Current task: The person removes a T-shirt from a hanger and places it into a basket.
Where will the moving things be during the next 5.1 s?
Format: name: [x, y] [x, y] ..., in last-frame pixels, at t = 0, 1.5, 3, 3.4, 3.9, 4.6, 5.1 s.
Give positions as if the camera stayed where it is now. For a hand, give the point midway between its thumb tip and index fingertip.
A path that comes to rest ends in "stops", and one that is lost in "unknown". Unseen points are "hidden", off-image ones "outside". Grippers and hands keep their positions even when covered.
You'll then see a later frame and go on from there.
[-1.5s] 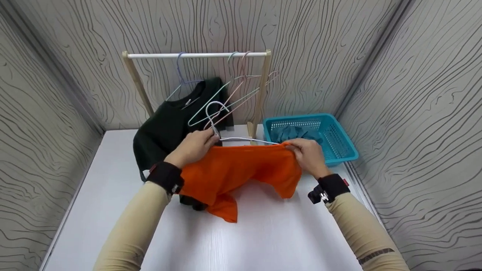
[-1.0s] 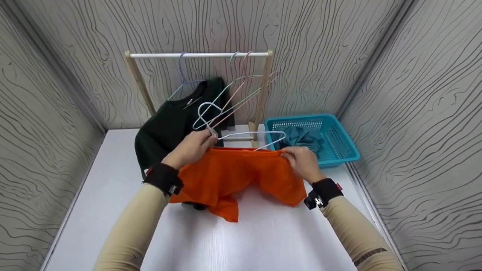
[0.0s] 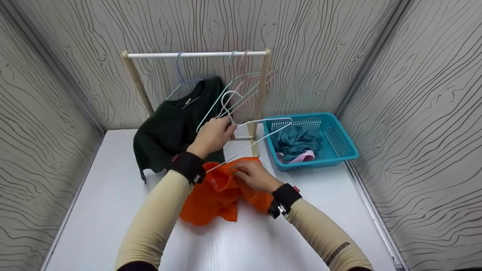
orange T-shirt: [224, 192] [240, 199] [232, 198] [255, 199] [254, 203] [262, 185] [301, 118]
white hanger: [241, 137] [245, 95] stops
left hand: [241, 135] [254, 83] [216, 164] [215, 180] [215, 190] [212, 194] [207, 198]
right hand: [237, 178] [280, 199] [243, 206] [266, 193] [254, 210] [272, 175] [319, 110]

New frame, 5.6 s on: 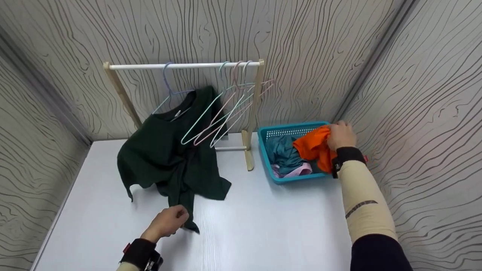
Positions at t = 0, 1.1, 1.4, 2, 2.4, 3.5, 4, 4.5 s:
dark green T-shirt: [173, 151] [173, 151] [173, 151] [180, 155] [183, 157] [164, 167] [161, 184] [180, 193]
blue hanger: [172, 99] [172, 99] [172, 99] [177, 102] [178, 103] [141, 120] [147, 155] [188, 169]
left hand: [194, 223] [169, 173] [145, 142] [163, 136] [168, 131] [121, 149] [115, 172] [158, 171]
right hand: [336, 139] [285, 186] [279, 196] [273, 207] [273, 210] [274, 216] [273, 216] [266, 191]

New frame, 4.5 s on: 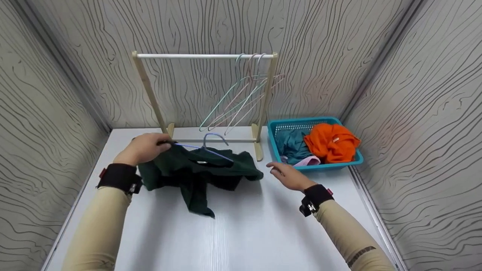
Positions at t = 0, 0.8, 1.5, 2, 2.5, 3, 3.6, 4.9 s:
dark green T-shirt: [197, 170] [253, 183] [248, 187] [246, 184] [243, 189] [234, 199] [225, 198] [226, 197]
blue hanger: [203, 152] [251, 145] [239, 156] [220, 156] [231, 151] [247, 148] [222, 153] [199, 92]
left hand: [178, 151] [225, 153] [239, 159] [219, 165] [232, 158] [248, 149] [225, 155] [200, 90]
right hand: [275, 176] [289, 160] [276, 163] [296, 163] [277, 167] [243, 183] [248, 187] [266, 193]

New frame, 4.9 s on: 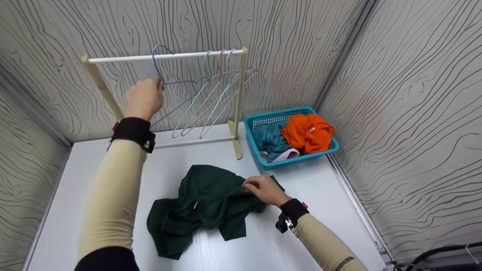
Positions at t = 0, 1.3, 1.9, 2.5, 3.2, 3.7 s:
dark green T-shirt: [209, 203] [208, 202] [208, 211] [219, 223] [243, 183] hidden
blue hanger: [167, 96] [190, 96] stops
right hand: [250, 192] [238, 187] [215, 215] [233, 209] [255, 162] unknown

